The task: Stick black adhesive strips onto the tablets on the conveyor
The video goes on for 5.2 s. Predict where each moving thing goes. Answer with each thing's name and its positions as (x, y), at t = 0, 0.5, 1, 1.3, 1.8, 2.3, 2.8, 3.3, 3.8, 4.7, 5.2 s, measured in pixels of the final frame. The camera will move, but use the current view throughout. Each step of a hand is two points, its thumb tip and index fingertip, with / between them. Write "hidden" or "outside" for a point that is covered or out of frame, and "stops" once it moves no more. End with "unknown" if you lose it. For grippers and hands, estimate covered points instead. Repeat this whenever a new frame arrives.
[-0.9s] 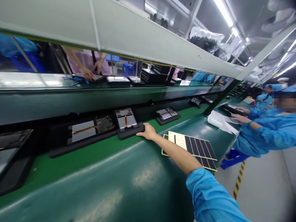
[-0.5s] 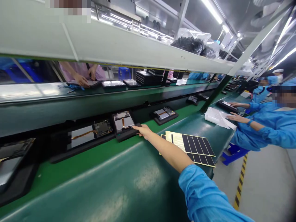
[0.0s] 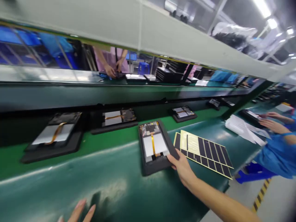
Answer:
open tablet on black foam tray: (155, 146) (118, 179) stops
right hand: (166, 155)/(167, 150) outside (102, 198)/(96, 187) (103, 203)/(95, 191) (101, 203)/(96, 190) (101, 205)/(95, 191) (100, 207)/(94, 191) (103, 204)/(95, 192) (103, 205)/(95, 193) (81, 213)/(74, 213) outside

